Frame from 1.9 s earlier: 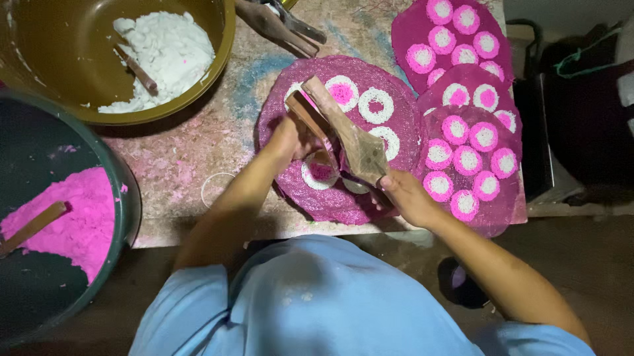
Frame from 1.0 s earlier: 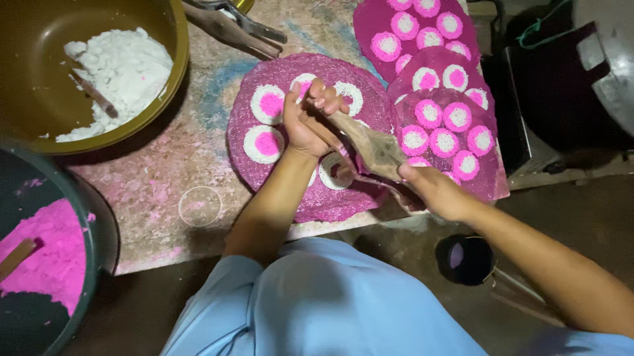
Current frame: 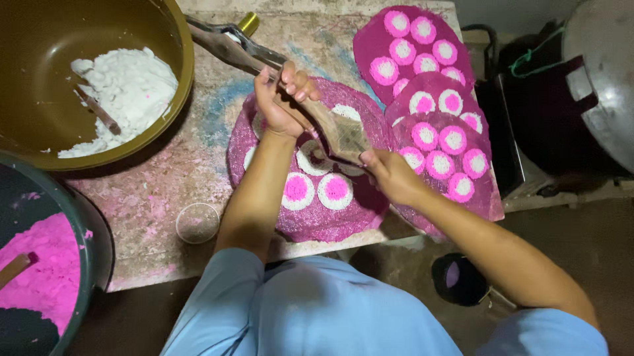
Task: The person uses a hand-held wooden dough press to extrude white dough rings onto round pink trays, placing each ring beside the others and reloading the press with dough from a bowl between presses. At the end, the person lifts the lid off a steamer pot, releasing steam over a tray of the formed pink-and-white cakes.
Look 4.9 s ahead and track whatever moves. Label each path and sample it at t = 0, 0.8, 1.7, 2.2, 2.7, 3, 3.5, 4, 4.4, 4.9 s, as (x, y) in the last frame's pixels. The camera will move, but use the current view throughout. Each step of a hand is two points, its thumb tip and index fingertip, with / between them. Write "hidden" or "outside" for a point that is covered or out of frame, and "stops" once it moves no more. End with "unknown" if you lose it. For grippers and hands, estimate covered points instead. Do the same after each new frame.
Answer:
brown wooden dough press with brass nozzle: (339, 135) (380, 134) (378, 100) (368, 95) (370, 87) (393, 79) (229, 214) (205, 220) (183, 233) (179, 210)
left hand: (263, 64)/(284, 79) (304, 54)/(328, 71) (307, 31)/(327, 50) (297, 37)/(317, 57) (320, 60)/(345, 88) (328, 117)/(314, 79) (242, 223)/(227, 209) (205, 231)/(196, 214) (214, 174)/(204, 154) (225, 150)/(216, 147)
right hand: (364, 153)/(369, 175) (409, 147)/(402, 180) (397, 133)/(394, 158) (384, 122)/(385, 138) (384, 114)/(383, 132) (394, 110)/(388, 125) (278, 225)/(272, 209) (392, 151)/(396, 144) (369, 137)/(380, 127) (371, 124)/(373, 128)

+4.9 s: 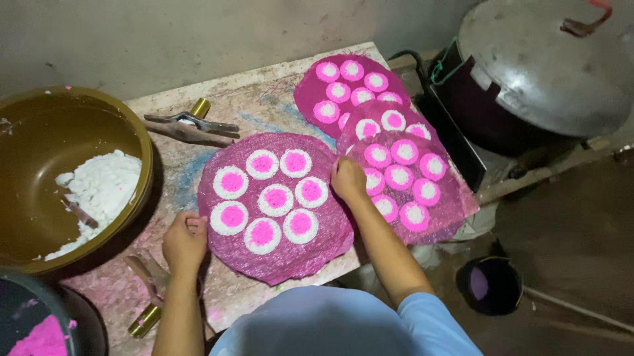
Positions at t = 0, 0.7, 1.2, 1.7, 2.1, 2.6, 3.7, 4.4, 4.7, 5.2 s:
pale wood and metal dough press with brass nozzle: (188, 127) (188, 127) (188, 127) (188, 127) (188, 127) (188, 127) (188, 127) (194, 122) (208, 86) (368, 142)
round pink mesh sheet with eight white-rimmed cakes: (275, 206) (334, 128) (328, 91) (312, 102) stops
stack of round pink mesh trays: hidden (285, 195) (285, 195) (281, 190) (269, 204) (282, 199) (261, 199) stops
left hand: (206, 217)/(197, 217) (272, 119)/(270, 120) (278, 82)/(271, 82) (218, 198)/(194, 184) (220, 227)/(211, 213) (246, 220)/(230, 203) (214, 268)/(193, 244) (233, 268)/(235, 268) (227, 268)/(227, 269) (215, 272)/(216, 265)
right hand: (332, 157)/(335, 160) (388, 81)/(394, 78) (371, 53)/(374, 50) (338, 172)/(346, 150) (332, 206)/(334, 186) (357, 195)/(365, 172) (394, 155)/(388, 153) (203, 128)/(208, 103) (230, 106)/(234, 90) (368, 184)/(369, 174)

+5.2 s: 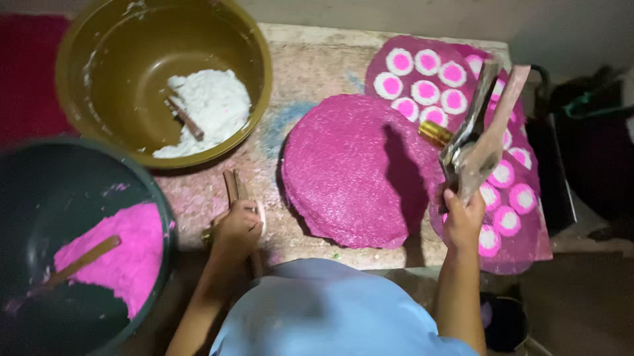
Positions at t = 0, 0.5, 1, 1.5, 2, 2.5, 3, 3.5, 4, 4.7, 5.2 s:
pale wood and metal dough press with brass nozzle: (474, 153) (514, 186) (536, 191) (513, 185) (356, 175) (329, 160) (342, 155) (345, 167) (442, 158) (335, 255) (243, 326)
thin white plastic ring: (260, 218) (259, 227) (265, 232) (314, 178) (321, 180) (328, 183) (328, 183) (328, 183) (327, 180) (327, 140) (327, 140)
left hand: (268, 217)/(269, 210) (247, 222)/(251, 206) (254, 218)/(259, 209) (297, 167)/(296, 160) (296, 121)/(316, 114) (262, 110)/(274, 126) (279, 105)/(287, 121) (288, 115)/(291, 128) (337, 206)/(321, 149) (378, 270)/(387, 272) (207, 344)/(250, 308)
right hand: (447, 192)/(451, 183) (472, 218)/(480, 206) (488, 221)/(496, 216) (471, 219)/(460, 197) (387, 196)/(379, 214) (360, 163)/(374, 189) (368, 161)/(384, 173) (374, 170)/(380, 177) (474, 193)/(442, 205) (375, 279)/(393, 242) (313, 333)/(327, 299)

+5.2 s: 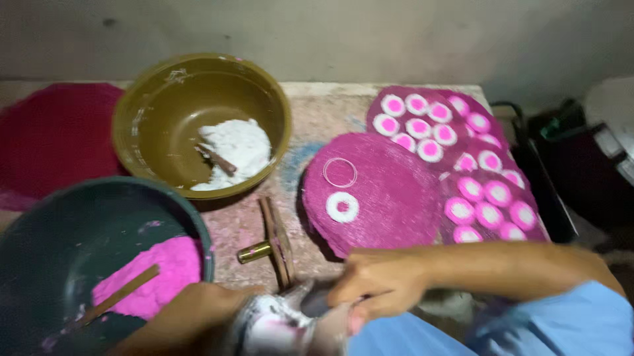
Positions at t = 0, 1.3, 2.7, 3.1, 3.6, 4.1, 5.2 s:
pale wood and metal dough press with brass nozzle: (292, 324) (191, 160) (212, 164) (184, 133) (187, 135) (222, 173) (214, 165)
short wooden-handled dough spatula: (218, 160) (256, 148) (239, 161) (231, 166) (249, 159) hidden hidden
left hand: (256, 350)/(293, 314) (213, 163)/(194, 151) (216, 172)/(211, 158) (203, 144)/(181, 124) (203, 154)/(186, 128) (232, 179)/(229, 155) (222, 167)/(211, 138)
right hand: (354, 331)/(360, 306) (281, 162)/(271, 153) (274, 162)/(260, 153) (251, 179)/(237, 158) (280, 170)/(273, 161) (257, 179)/(239, 165) (240, 166)/(229, 157)

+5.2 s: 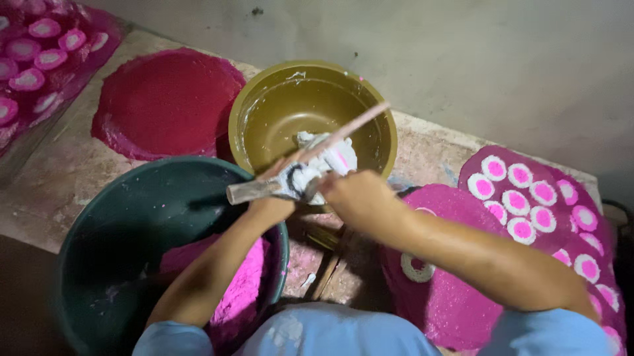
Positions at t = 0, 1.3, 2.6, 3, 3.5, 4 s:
pale wood and metal dough press with brass nozzle: (299, 175) (304, 134) (501, 290) (532, 319) (517, 310) (434, 328)
stack of round pink mesh trays: (456, 265) (456, 265) (439, 265) (436, 268) (448, 279) (448, 279)
thin white plastic ring: (423, 220) (423, 220) (423, 220) (423, 220) (395, 269) (409, 282)
left hand: (306, 180)/(307, 149) (305, 166)/(310, 162) (411, 216)/(400, 179) (364, 253)/(355, 229) (381, 298)/(387, 284) (373, 243)/(421, 235)
right hand: (332, 191)/(323, 179) (354, 136)/(359, 101) outside/(469, 311) outside/(494, 338) outside/(481, 325) (469, 348)/outside

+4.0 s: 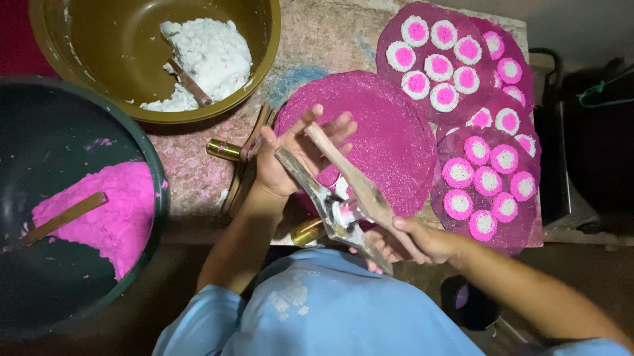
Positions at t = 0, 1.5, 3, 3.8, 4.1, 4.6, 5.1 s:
pale wood and metal dough press with brass nozzle: (353, 206) (334, 161) (445, 169) (326, 150) (320, 157) (315, 142) (341, 133)
thin white plastic ring: (323, 166) (323, 166) (308, 160) (312, 170) stops
left hand: (261, 133)/(316, 113) (256, 101)/(273, 113) (309, 183)/(311, 178) (224, 99)/(255, 114) (226, 110)/(254, 124) (218, 86)/(247, 106) (254, 89)/(277, 99)
right hand: (394, 215)/(366, 235) (364, 165)/(373, 192) (481, 206)/(432, 183) (353, 154)/(365, 177) (344, 162)/(358, 180) (340, 153)/(346, 154) (366, 139)/(384, 148)

